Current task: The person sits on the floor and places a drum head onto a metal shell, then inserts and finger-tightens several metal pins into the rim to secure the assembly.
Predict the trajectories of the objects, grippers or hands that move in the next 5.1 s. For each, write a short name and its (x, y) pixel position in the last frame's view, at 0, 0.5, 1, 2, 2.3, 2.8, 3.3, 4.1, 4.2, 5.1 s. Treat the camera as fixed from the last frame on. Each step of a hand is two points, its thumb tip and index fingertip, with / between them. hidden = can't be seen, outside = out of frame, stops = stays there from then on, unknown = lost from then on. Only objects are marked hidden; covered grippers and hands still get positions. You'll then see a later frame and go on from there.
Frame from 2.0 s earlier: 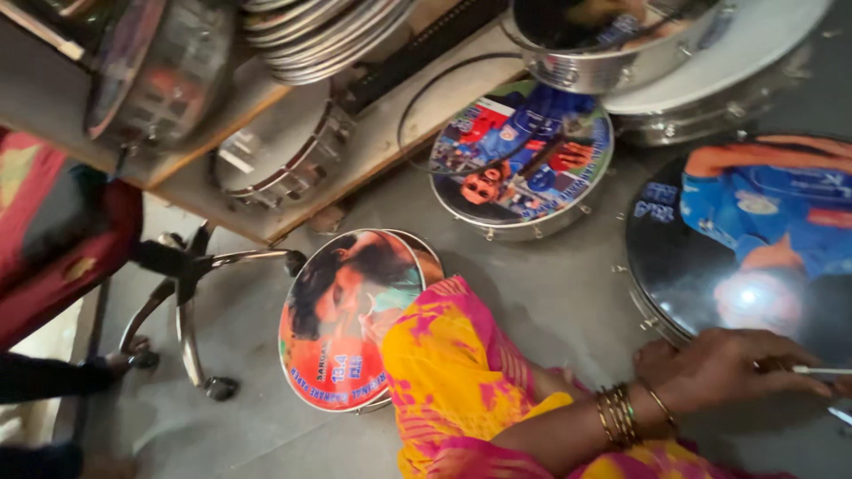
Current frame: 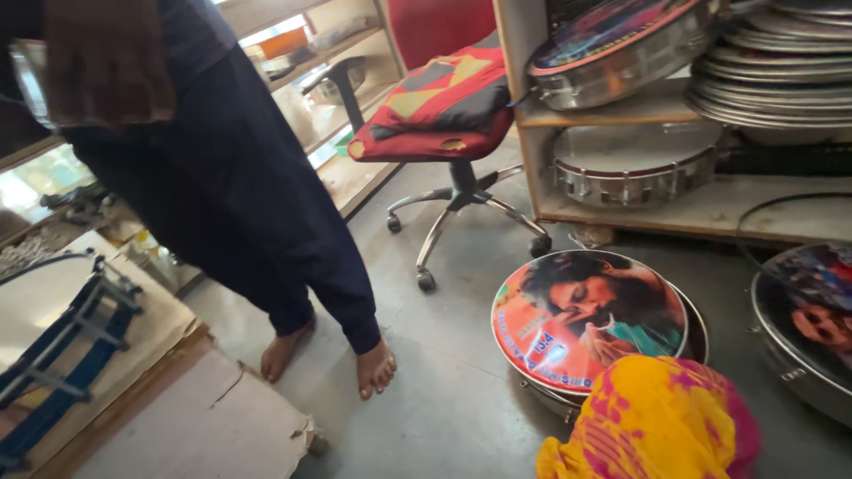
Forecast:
right hand: (655, 437)/(665, 426) (673, 453)/(687, 442) outside outside outside outside outside outside outside outside

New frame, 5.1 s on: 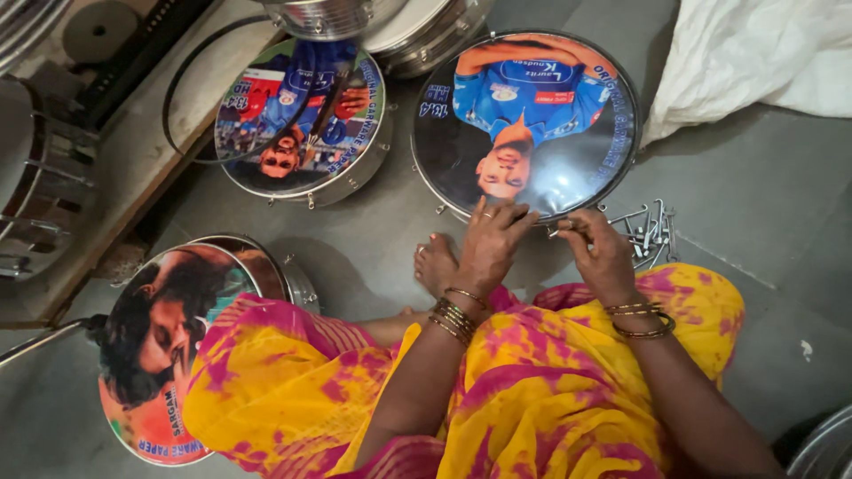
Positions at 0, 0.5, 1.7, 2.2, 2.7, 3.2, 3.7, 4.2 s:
drum with black head printed with a man in a blue jersey: (524, 129) (522, 126) (512, 124) (521, 130) (516, 129) (504, 133) (485, 160) (504, 139)
metal tension pin: (556, 232) (557, 229) (549, 213) (606, 223) hidden hidden hidden hidden
left hand: (513, 237)/(535, 212) (515, 239)/(537, 211) (539, 222)/(544, 207) (556, 228)/(552, 218) (551, 225)/(548, 216) (551, 228)/(546, 220) (559, 246)/(554, 236) (551, 237)/(549, 225)
right hand: (564, 232)/(573, 216) (560, 229)/(570, 213) (555, 218)/(557, 206) (608, 219)/(618, 212) (546, 313)/(551, 311) (540, 299)/(552, 290) (564, 310)/(567, 299) (587, 239)/(587, 239)

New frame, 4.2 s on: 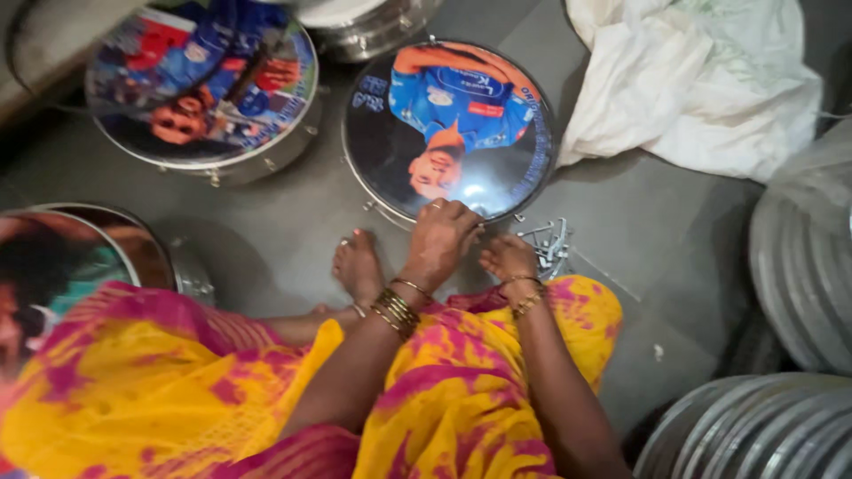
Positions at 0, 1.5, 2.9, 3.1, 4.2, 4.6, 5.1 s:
drum with black head printed with a man in a blue jersey: (447, 133) (458, 135) (462, 136) stops
right hand: (495, 240)/(495, 241) (478, 239)/(470, 238) (483, 236)/(468, 239) (484, 240)/(470, 242) (481, 248)/(471, 249) (483, 244)/(468, 250) (476, 243)/(468, 251)

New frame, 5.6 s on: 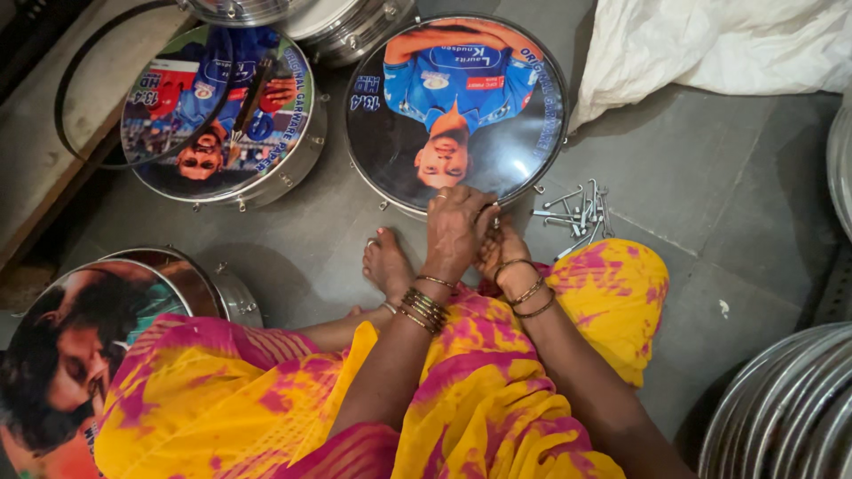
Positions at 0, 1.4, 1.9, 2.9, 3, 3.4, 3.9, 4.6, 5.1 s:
right hand: (506, 218)/(492, 230) (503, 221)/(484, 227) (497, 223)/(487, 230) (493, 225)/(486, 234) (491, 223)/(484, 227) (491, 219)/(482, 227) (491, 218)/(476, 229) stops

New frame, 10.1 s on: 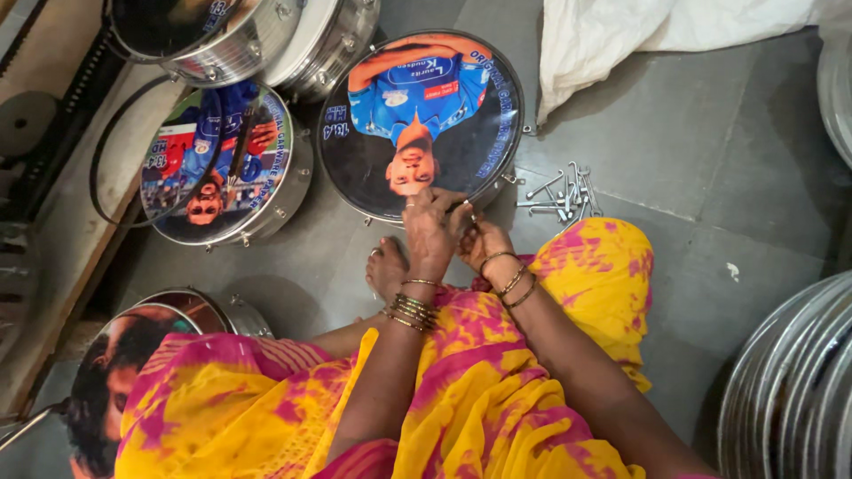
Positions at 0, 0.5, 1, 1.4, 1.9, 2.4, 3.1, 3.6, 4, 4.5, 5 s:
drum with black head printed with a man in a blue jersey: (421, 126) (420, 136) (415, 158) (401, 147) (405, 139) (441, 133) stops
left hand: (467, 209)/(461, 198) (458, 217)/(451, 200) (469, 215)/(462, 202) (470, 192)/(460, 182) (473, 218)/(467, 208) (445, 232)/(443, 217) stops
right hand: (477, 212)/(468, 217) (506, 211)/(493, 226) (488, 222)/(488, 216) (476, 236)/(468, 244) (504, 227)/(497, 225) (495, 255)/(488, 246) (481, 253)/(482, 243) (480, 251)/(480, 242) (480, 249)/(482, 240) (481, 252)/(489, 256) (479, 241)/(486, 261)

